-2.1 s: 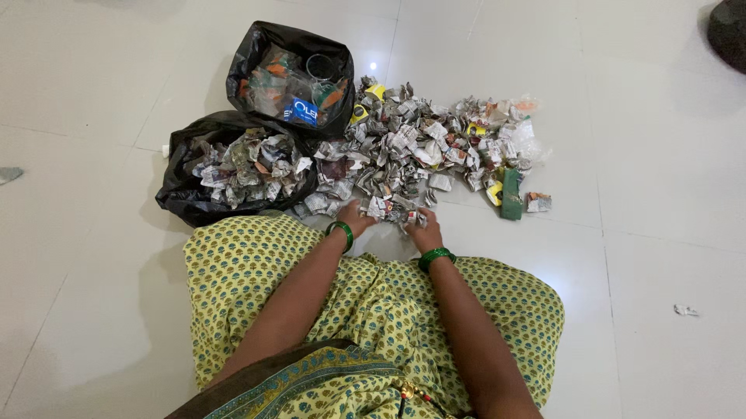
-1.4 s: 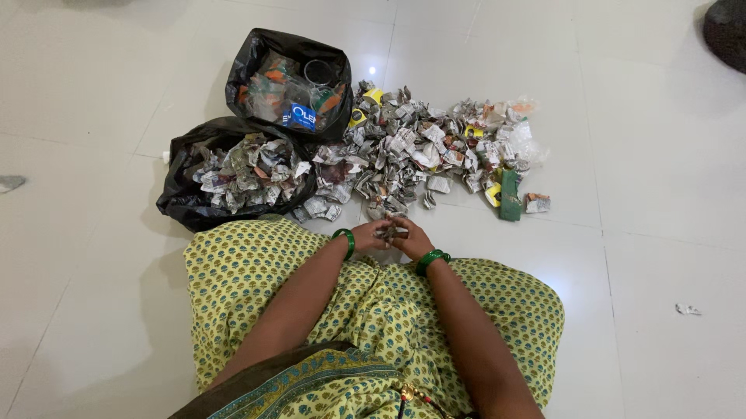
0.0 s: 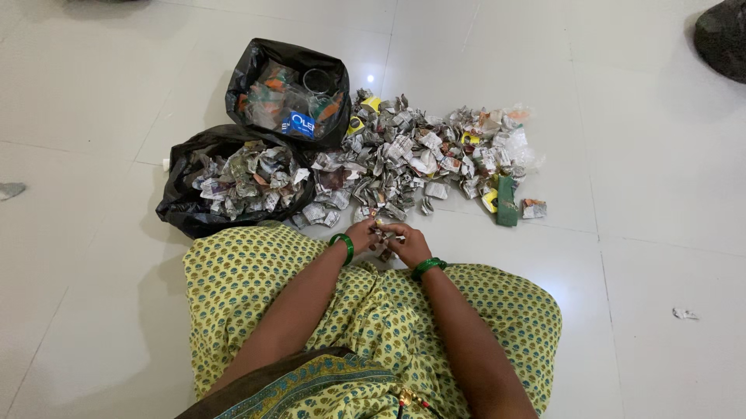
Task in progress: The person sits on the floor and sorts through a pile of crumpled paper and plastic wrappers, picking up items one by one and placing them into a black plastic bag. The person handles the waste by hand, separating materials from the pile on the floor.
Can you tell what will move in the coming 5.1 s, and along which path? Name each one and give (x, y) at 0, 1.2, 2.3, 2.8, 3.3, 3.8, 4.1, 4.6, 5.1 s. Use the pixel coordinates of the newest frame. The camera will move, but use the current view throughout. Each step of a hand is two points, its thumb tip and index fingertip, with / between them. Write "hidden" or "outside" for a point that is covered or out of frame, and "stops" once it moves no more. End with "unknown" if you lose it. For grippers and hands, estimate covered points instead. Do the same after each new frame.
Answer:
crumpled newspaper with red print: (382, 236) (389, 231) (392, 221) (396, 221) (357, 206) (402, 212) (410, 223) (419, 221) (400, 233)
left hand: (380, 237)/(379, 225) (384, 237)/(384, 229) (376, 222)/(376, 235) (367, 217)/(373, 221) (343, 202)/(347, 201) (384, 219)/(389, 218) (397, 231)/(398, 235) (399, 234)/(401, 235) (400, 238)/(395, 232)
right hand: (386, 242)/(381, 229) (391, 236)/(396, 223) (408, 223)/(414, 215) (410, 220)/(417, 215) (447, 217)/(444, 211) (408, 229)/(429, 209) (419, 224)/(426, 212) (436, 214)/(441, 211) (402, 225)/(410, 217)

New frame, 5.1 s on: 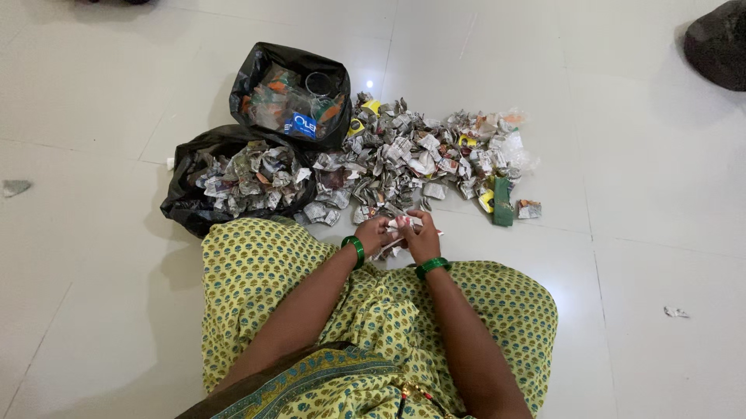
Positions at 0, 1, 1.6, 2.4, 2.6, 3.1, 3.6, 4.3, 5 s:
crumpled newspaper with red print: (399, 229) (400, 227) (400, 228) (392, 220) (391, 229) (392, 231) (394, 226) (384, 233) (374, 228)
left hand: (398, 234)/(393, 228) (388, 226)/(390, 229) (393, 232)/(392, 230) (384, 224)/(383, 222) (383, 222)/(382, 221) (381, 219)/(379, 218) (380, 232)/(382, 226) (380, 230)/(382, 227) (374, 225)/(371, 223)
right hand: (401, 221)/(409, 214) (412, 223)/(418, 211) (393, 232)/(401, 216) (398, 228)/(407, 218) (403, 229)/(403, 221) (408, 223)/(408, 220) (415, 222)/(412, 217) (393, 235)/(392, 228) (383, 244)/(377, 226)

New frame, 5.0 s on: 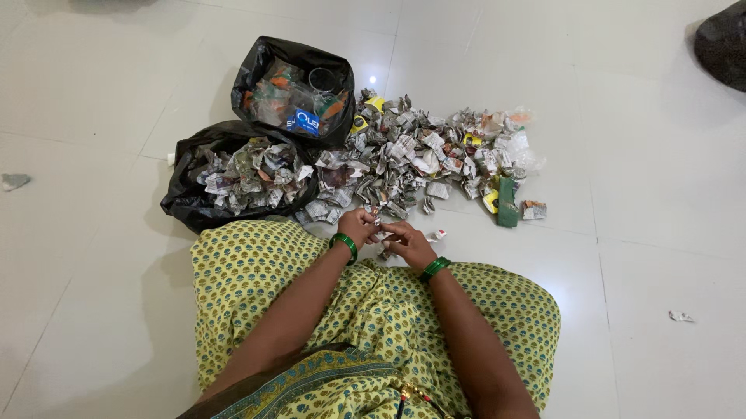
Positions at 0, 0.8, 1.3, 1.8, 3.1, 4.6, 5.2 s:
crumpled newspaper with red print: (378, 227) (255, 151) hidden hidden hidden hidden hidden
crumpled newspaper piece: hidden hidden hidden (368, 200) (220, 174) hidden hidden
grey newspaper scrap: hidden hidden hidden hidden hidden (399, 206) (319, 167)
left hand: (377, 224)/(374, 222) (281, 162)/(271, 151) (372, 226)/(352, 191) (382, 240)/(377, 206) (254, 164)/(236, 164) (408, 220)/(400, 193) (321, 160)/(333, 168)
right hand: (386, 243)/(381, 225) (393, 232)/(389, 220) (430, 222)/(453, 218) (429, 223)/(450, 213) (426, 225)/(439, 215) (403, 232)/(402, 211) (445, 213)/(453, 199)

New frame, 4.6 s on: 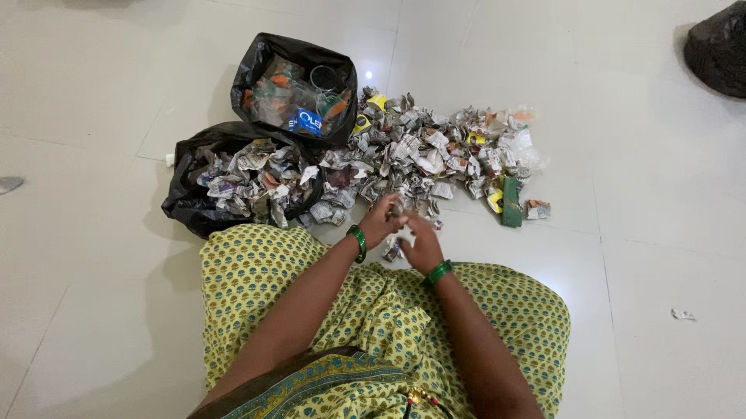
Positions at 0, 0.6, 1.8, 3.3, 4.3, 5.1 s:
grey newspaper scrap: (396, 207) (315, 168) hidden hidden hidden hidden
crumpled grey newspaper scrap: hidden hidden (431, 208) (404, 227) (390, 235) (385, 236)
left hand: (406, 222)/(397, 194) (318, 162)/(329, 169) (368, 205)/(369, 208) (397, 230)/(397, 226) (384, 237)/(386, 231) (381, 234)/(383, 232)
right hand: (401, 234)/(400, 213) (442, 215)/(451, 200) (433, 214)/(439, 197) (406, 234)/(415, 225) (402, 236)/(397, 229) (391, 246)/(392, 235)

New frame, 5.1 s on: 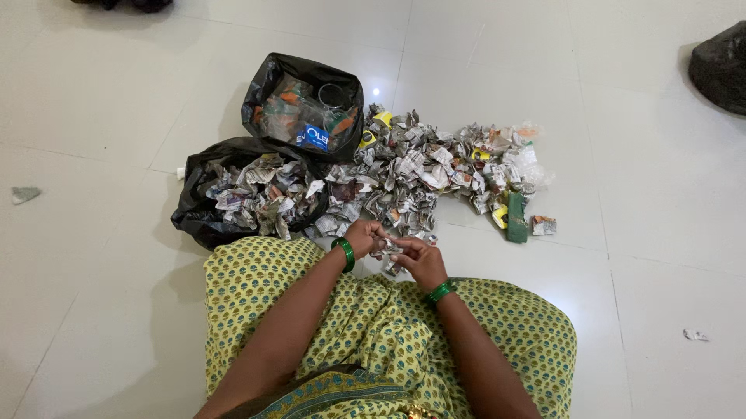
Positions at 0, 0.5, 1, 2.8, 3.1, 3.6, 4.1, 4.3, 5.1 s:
small dark-printed newspaper scrap: (393, 268) (393, 268) hidden (391, 267) (392, 265) (395, 248) (393, 246) (394, 247) (276, 175)
left hand: (386, 243)/(387, 241) (391, 242)/(391, 242) (389, 250)/(389, 249) (368, 249)/(355, 219) (397, 278)/(380, 262) (400, 256)/(398, 251) (393, 248)/(389, 250) (390, 249)/(390, 246) (281, 181)/(279, 178)
right hand: (396, 255)/(396, 244) (396, 253)/(397, 248) (394, 256)/(395, 252) (392, 281)/(418, 251) (383, 283)/(389, 256) (400, 252)/(403, 243) (394, 254)/(394, 247) (397, 253)/(397, 248) (410, 244)/(426, 233)

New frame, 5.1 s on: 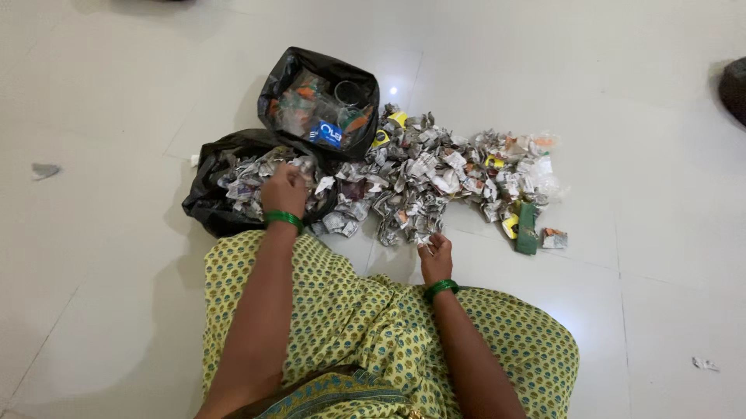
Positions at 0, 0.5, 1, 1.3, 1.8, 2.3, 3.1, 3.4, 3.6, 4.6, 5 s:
small dark-printed newspaper scrap: (291, 169) (269, 170) hidden hidden hidden hidden hidden hidden hidden hidden hidden
handful of newspaper pieces: hidden hidden hidden (420, 177) (462, 191) (418, 239) (404, 222) (409, 231) stops
left hand: (296, 175)/(295, 173) (283, 169)/(267, 162) (255, 168)/(252, 177) (267, 165)/(255, 167) (303, 162)/(280, 150) (413, 244)/(407, 226) (395, 221)/(381, 227) (398, 226)/(397, 230) (403, 224)/(405, 228) (406, 222)/(408, 218) (418, 236)/(405, 220)
right hand: (420, 246)/(436, 236) (411, 240)/(432, 225) (328, 178)/(335, 142) (396, 210)/(404, 181) (457, 206)/(472, 194) (426, 245)/(438, 239) (444, 235)/(455, 231) (423, 242)/(434, 222) (425, 242)/(432, 232) (416, 257)/(412, 246) (419, 250)/(418, 222)

